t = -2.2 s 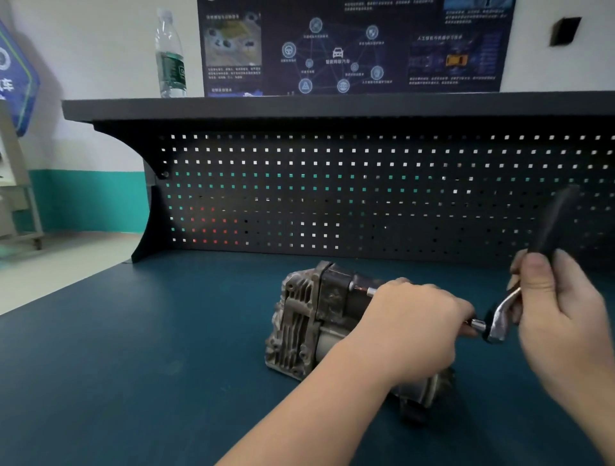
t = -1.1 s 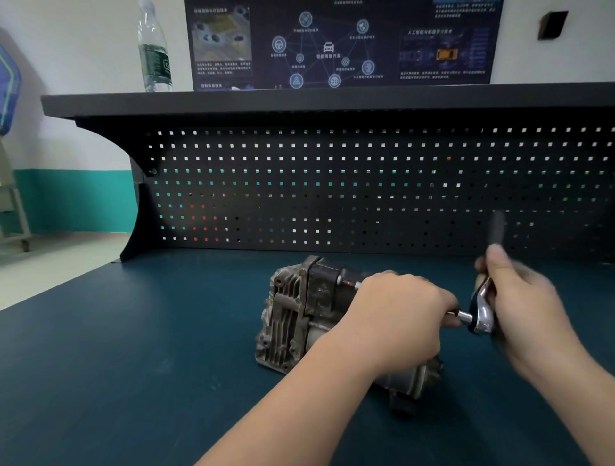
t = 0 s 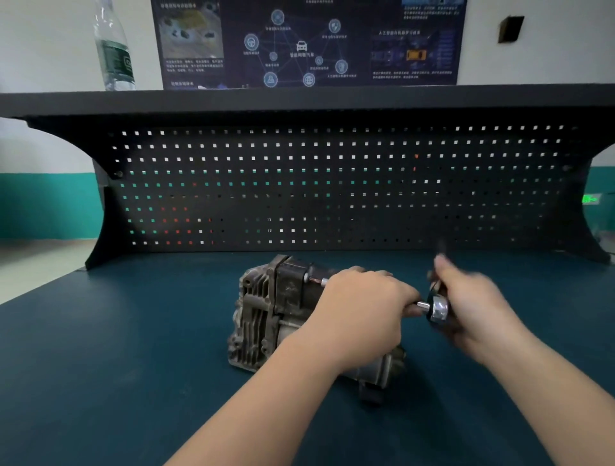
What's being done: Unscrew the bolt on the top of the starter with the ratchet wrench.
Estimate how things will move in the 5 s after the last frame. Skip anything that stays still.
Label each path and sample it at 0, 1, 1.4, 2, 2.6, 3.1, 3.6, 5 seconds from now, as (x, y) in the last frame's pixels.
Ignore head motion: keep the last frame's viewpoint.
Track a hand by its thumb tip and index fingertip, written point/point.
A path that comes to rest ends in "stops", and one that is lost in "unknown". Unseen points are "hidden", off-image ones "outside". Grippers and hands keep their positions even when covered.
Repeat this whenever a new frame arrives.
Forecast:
right hand: (434, 256)/(428, 280) (420, 279)/(420, 299) (455, 238)/(437, 264) (419, 280)/(421, 297) (436, 251)/(428, 274) (438, 256)/(425, 278) (448, 245)/(434, 270) (421, 274)/(418, 294)

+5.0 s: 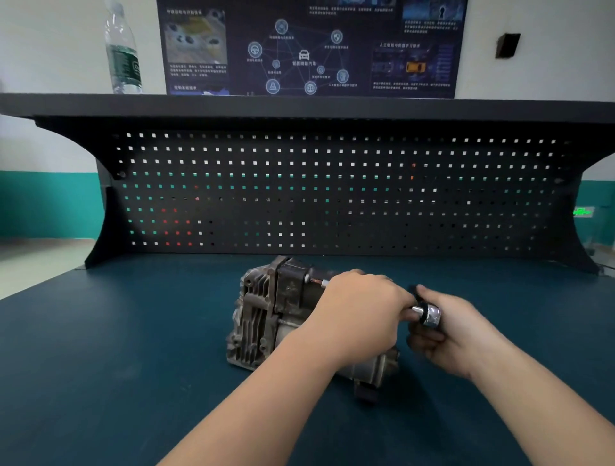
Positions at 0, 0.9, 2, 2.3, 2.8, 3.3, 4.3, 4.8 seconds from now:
ratchet wrench with black handle and extension: (430, 315) (432, 319) (441, 296) (434, 316) (433, 317) (435, 311) (441, 298) (441, 298)
right hand: (416, 278)/(413, 297) (416, 279)/(413, 297) (462, 231)/(435, 252) (418, 285)/(415, 299) (415, 290)/(412, 301) (436, 266)/(423, 284) (462, 237)/(438, 261) (463, 239)/(440, 264)

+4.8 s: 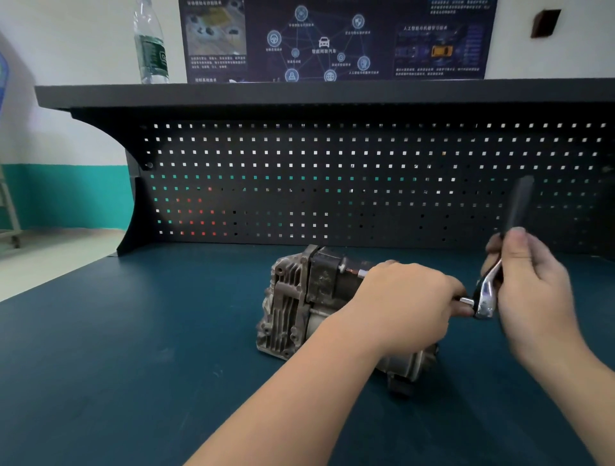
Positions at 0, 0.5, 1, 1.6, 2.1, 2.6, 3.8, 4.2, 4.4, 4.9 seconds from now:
ratchet wrench with black handle and extension: (487, 291) (489, 290) (484, 298) (474, 320) (480, 313) (485, 303) (480, 314) (479, 303) stops
left hand: (460, 294)/(456, 297) (459, 294)/(460, 294) (452, 301)/(448, 303) (452, 306)/(446, 315) (448, 301)/(442, 306) (460, 301)/(451, 303) (442, 305)/(442, 306) (432, 305)/(440, 305) (437, 302)/(439, 304) (452, 301)/(449, 296)
right hand: (513, 228)/(487, 254) (522, 221)/(488, 248) (513, 232)/(484, 259) (455, 286)/(453, 302) (473, 264)/(460, 284) (498, 248)/(478, 270) (467, 272)/(459, 290) (496, 243)/(473, 268) (467, 265)/(460, 283) (482, 255)/(466, 275)

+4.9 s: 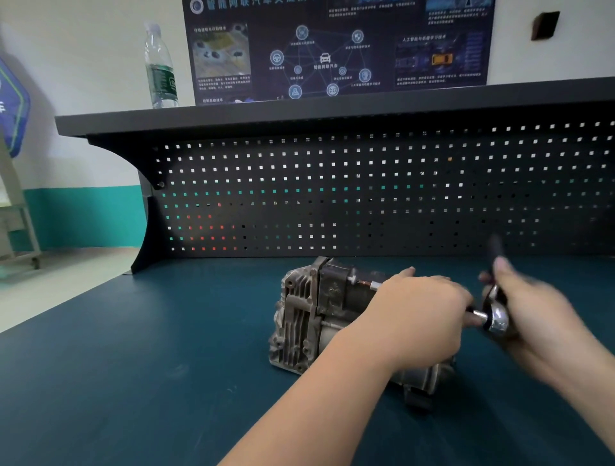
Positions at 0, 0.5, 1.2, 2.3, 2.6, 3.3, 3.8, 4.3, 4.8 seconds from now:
ratchet wrench with black handle and extension: (497, 315) (501, 303) (497, 323) (499, 309) (502, 311) (508, 311) (503, 313) (501, 306) (499, 317)
left hand: (466, 309)/(463, 305) (478, 305)/(464, 309) (466, 306)/(457, 314) (472, 307)/(463, 309) (473, 308)/(466, 309) (474, 309)/(467, 316) (467, 313)/(465, 318) (476, 303)/(466, 308) (462, 306)/(462, 309)
right hand: (494, 261)/(479, 282) (519, 238)/(489, 268) (466, 300)/(476, 310) (508, 245)/(486, 275) (514, 255)/(496, 282) (540, 252)/(509, 279) (549, 257)/(507, 276) (511, 245)/(490, 272) (482, 265)/(470, 289)

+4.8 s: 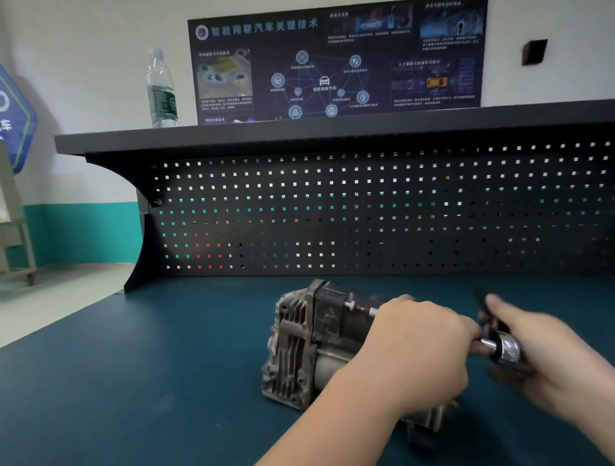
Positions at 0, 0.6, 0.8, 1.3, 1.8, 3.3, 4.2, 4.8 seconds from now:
ratchet wrench with black handle and extension: (506, 347) (509, 333) (507, 336) (506, 347) (503, 352) (503, 352) (510, 340) (512, 336)
left hand: (467, 335)/(466, 337) (488, 338)/(477, 337) (484, 337)/(475, 339) (481, 339)/(465, 343) (472, 338)/(476, 338) (490, 349)/(476, 346) (482, 334)/(468, 337) (487, 333)/(469, 335)
right hand: (485, 289)/(475, 315) (523, 267)/(504, 295) (521, 269)/(501, 298) (485, 298)/(481, 323) (483, 299)/(477, 325) (490, 290)/(475, 316) (509, 278)/(490, 305) (551, 276)/(515, 288)

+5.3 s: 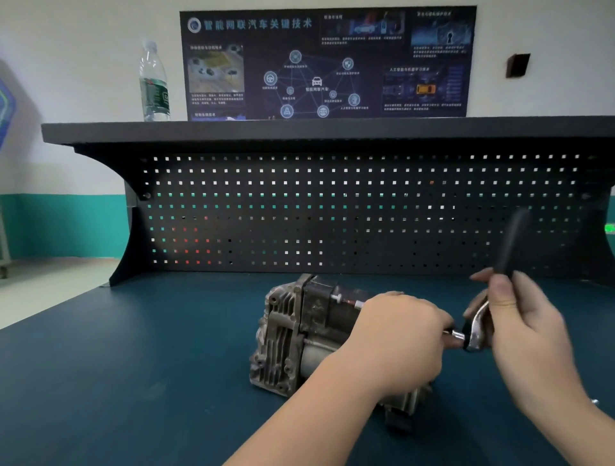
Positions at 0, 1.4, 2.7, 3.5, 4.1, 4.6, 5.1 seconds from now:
ratchet wrench with black handle and extension: (477, 325) (483, 320) (477, 336) (480, 332) (479, 338) stops
right hand: (500, 269)/(471, 279) (512, 267)/(482, 276) (472, 283)/(455, 302) (488, 274)/(470, 297) (462, 290)/(450, 309) (460, 295)/(457, 316) (467, 290)/(458, 311)

